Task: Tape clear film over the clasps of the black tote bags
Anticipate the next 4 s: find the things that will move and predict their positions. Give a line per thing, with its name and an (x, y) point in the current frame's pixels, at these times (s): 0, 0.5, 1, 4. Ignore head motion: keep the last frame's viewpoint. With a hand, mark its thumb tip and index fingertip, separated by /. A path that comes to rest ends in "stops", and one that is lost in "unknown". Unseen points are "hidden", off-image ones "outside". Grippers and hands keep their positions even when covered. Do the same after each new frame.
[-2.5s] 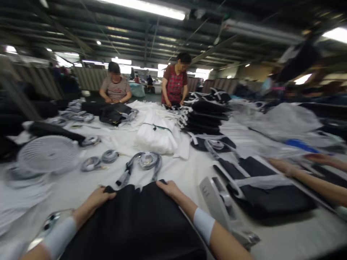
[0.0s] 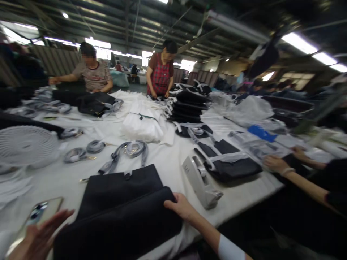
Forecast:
black tote bag: (122, 215) (129, 213) (128, 214) (130, 194)
right hand: (165, 204)/(164, 202) (161, 193)/(164, 193) (129, 206)/(131, 188) (184, 97)/(189, 100)

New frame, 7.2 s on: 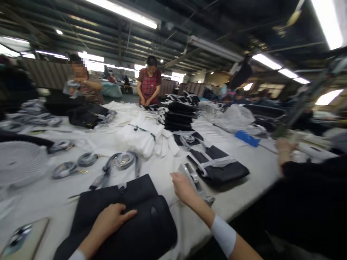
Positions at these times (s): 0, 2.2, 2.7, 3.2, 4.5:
black tote bag: (119, 222) (105, 165) (127, 205) (122, 224) (125, 201)
long translucent wrapping strip: (179, 213) hidden (159, 162) stops
left hand: (135, 210)/(126, 220) (130, 127)/(131, 121) (143, 182)/(143, 175) (148, 202)/(147, 188) (146, 203)/(148, 191)

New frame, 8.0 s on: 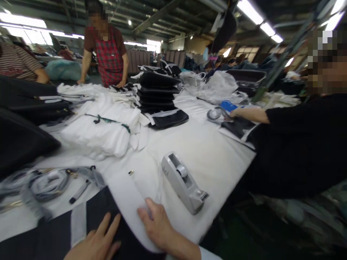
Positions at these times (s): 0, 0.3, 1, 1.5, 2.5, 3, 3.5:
black tote bag: (81, 235) (84, 251) (91, 241) (89, 238) (87, 246) (109, 201) (92, 216)
white foam strip: (133, 206) (149, 195) (136, 196) (134, 196) (142, 220) hidden hidden
right hand: (139, 208)/(143, 214) (150, 193)/(149, 199) (142, 196)/(149, 206) (139, 198)/(142, 204) (150, 234)/(147, 242) unknown

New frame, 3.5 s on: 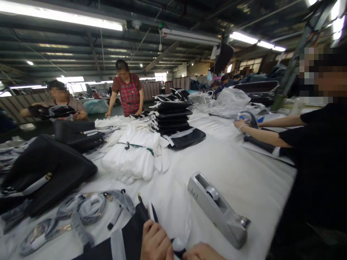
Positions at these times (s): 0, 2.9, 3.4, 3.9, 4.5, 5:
black tote bag: (127, 244) (134, 246) (137, 250) (125, 244) (124, 247) (128, 252)
white foam strip: hidden (159, 158) (124, 203) outside outside outside

